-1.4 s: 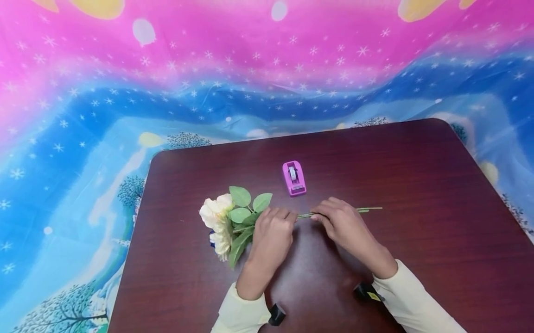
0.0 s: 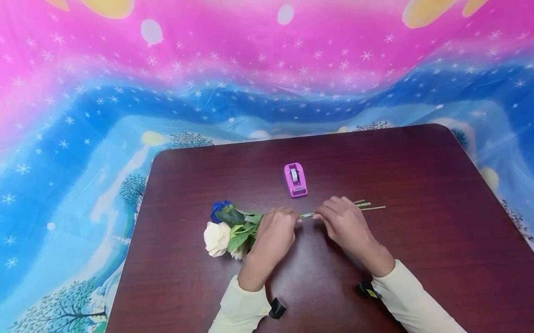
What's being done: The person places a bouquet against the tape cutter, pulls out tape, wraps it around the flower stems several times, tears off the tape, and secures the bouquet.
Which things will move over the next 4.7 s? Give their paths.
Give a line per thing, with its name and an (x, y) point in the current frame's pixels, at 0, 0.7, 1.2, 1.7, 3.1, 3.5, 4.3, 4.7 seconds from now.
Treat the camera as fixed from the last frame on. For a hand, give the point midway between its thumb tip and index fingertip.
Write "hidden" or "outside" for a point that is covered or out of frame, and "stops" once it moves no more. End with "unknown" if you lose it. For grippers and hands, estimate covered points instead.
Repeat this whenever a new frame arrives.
bouquet of blue and cream flowers: (262, 225) (263, 223) (258, 222) (263, 223) (260, 213) (260, 215) (259, 212) (261, 217)
left hand: (300, 223) (298, 221) (295, 219) (299, 217) (301, 209) stops
right hand: (317, 216) (317, 215) (312, 215) (314, 213) (313, 206) stops

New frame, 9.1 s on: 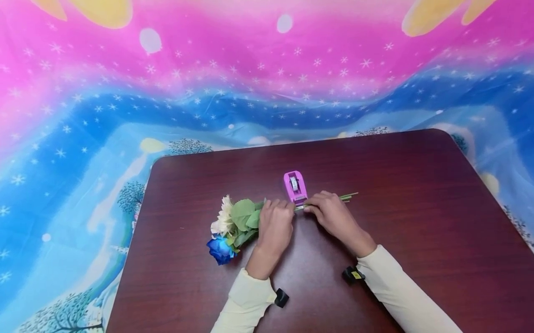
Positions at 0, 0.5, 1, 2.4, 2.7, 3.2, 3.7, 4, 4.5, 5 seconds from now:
bouquet of blue and cream flowers: (259, 220) (260, 219) (258, 213) (260, 217) (261, 215) (260, 215) (259, 202) (258, 197) (270, 180) (263, 189)
left hand: (291, 211) (295, 209) (291, 206) (295, 209) (293, 208) (296, 209) (296, 209) (300, 207) (306, 201) (293, 205)
right hand: (306, 207) (307, 205) (306, 206) (305, 206) (305, 206) (306, 209) (311, 214) (313, 215) (313, 213) (301, 229)

